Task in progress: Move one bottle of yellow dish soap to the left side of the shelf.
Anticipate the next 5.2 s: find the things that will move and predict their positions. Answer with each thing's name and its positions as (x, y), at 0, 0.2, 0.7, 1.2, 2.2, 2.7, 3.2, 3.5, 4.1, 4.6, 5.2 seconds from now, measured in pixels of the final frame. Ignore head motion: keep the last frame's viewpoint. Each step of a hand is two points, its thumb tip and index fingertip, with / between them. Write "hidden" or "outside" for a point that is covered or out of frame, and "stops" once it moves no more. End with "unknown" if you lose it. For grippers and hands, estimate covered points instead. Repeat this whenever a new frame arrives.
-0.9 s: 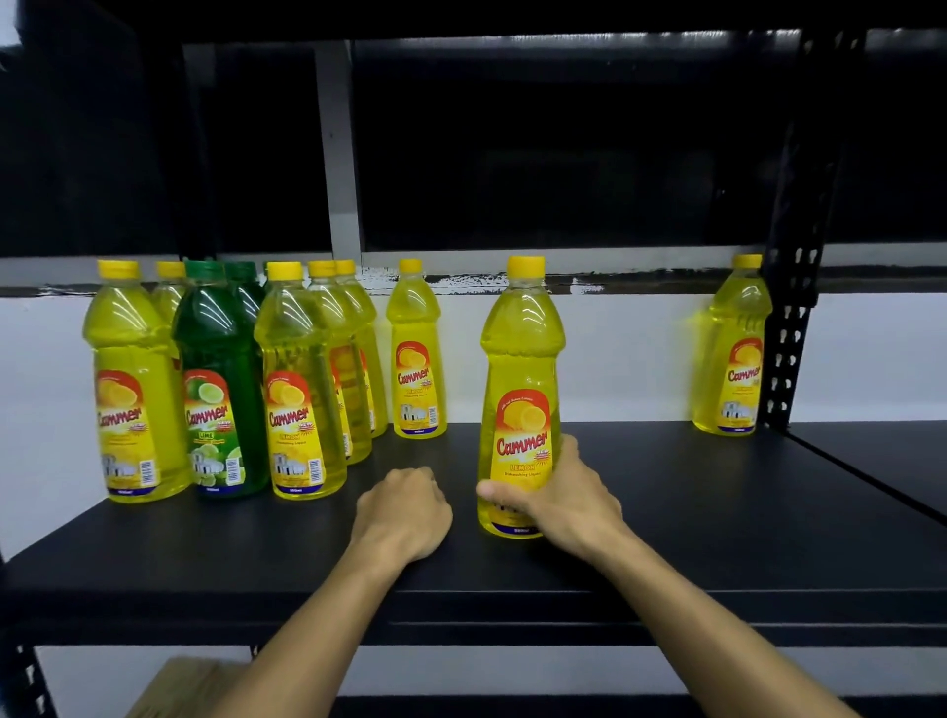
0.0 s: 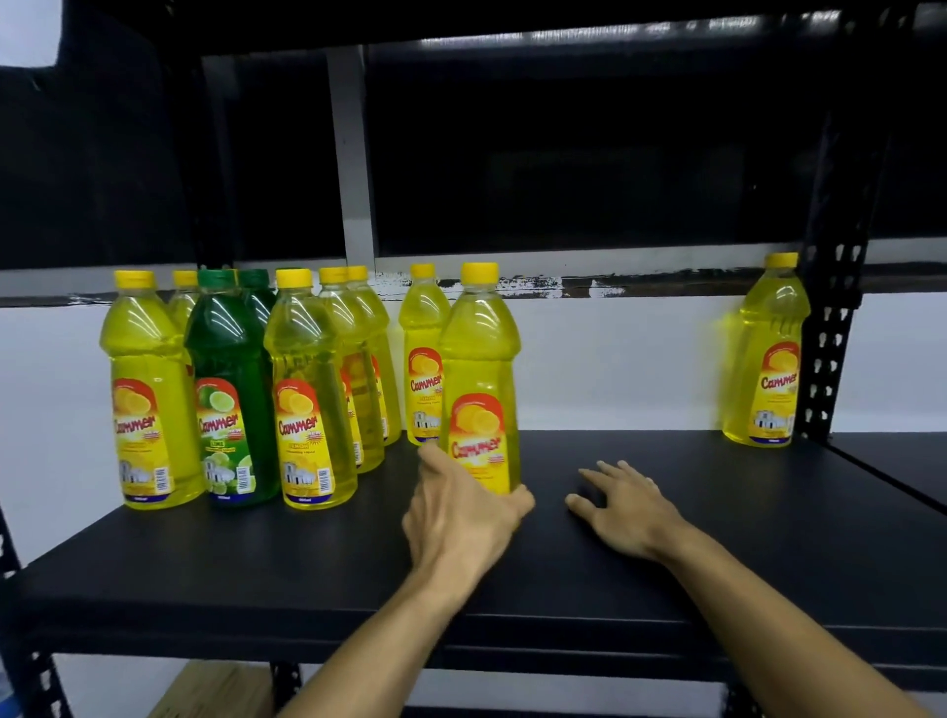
yellow dish soap bottle: (479, 397) (437, 386) (417, 374) (415, 369) (416, 370) (426, 371) stops
yellow dish soap bottle: (771, 351) (771, 351) (771, 351) (771, 351) (771, 351) (771, 351) (771, 351) (770, 350) (771, 350) (769, 377) (609, 408)
left hand: (528, 484)/(440, 448) (483, 466)/(403, 430) (459, 441)/(385, 417) (456, 436)/(387, 411) (456, 436)/(386, 412) (541, 482)/(508, 441) (544, 487)/(531, 464) (544, 485)/(533, 461) (544, 484)/(533, 459) (549, 488)/(534, 469) (464, 514)/(448, 502)
right hand: (565, 492)/(580, 462) (567, 492)/(580, 469) (567, 492)/(580, 469) (567, 490)/(578, 470) (566, 489)/(579, 469) (576, 488)/(592, 475) (691, 441)/(704, 442) (748, 417)/(816, 395) (728, 397)/(803, 383) (715, 432)/(791, 422) (560, 480)/(634, 458)

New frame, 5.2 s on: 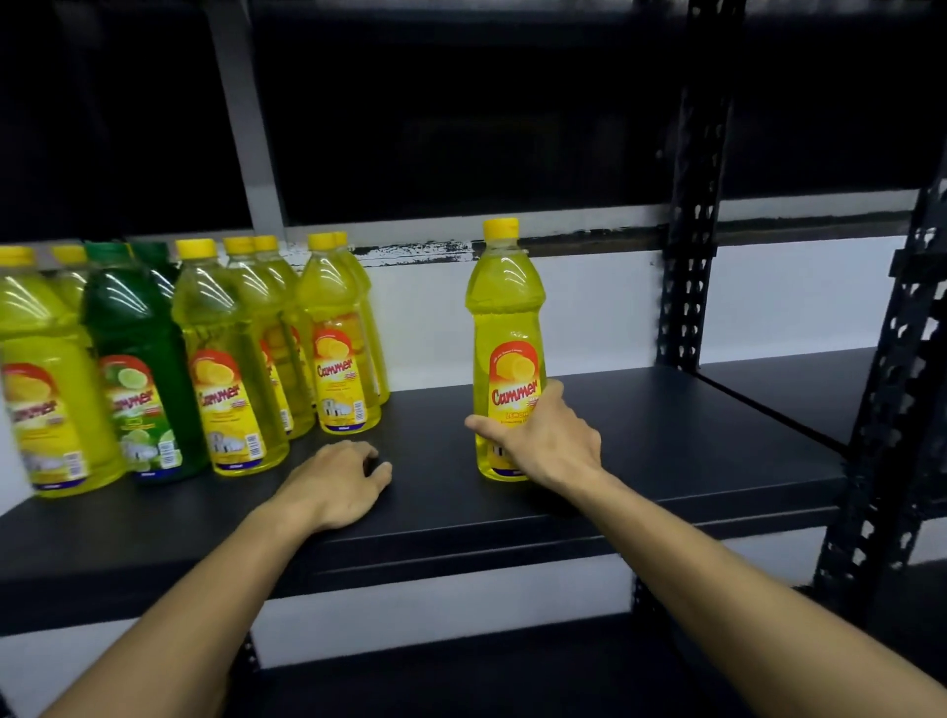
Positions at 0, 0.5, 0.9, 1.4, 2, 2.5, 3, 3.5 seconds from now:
yellow dish soap bottle: (507, 351) (406, 361) (407, 364) (406, 360) (326, 355) (319, 350) stops
left hand: (391, 459)/(377, 453) (340, 460)/(327, 451) (329, 421)/(323, 427) (458, 431)/(358, 399) (376, 419)/(287, 392) (369, 415)/(286, 401) stops
right hand: (469, 415)/(533, 392) (367, 431)/(442, 407) (443, 376)/(464, 368) (476, 441)/(480, 425) (476, 441)/(482, 429) (475, 442)/(483, 436) stops

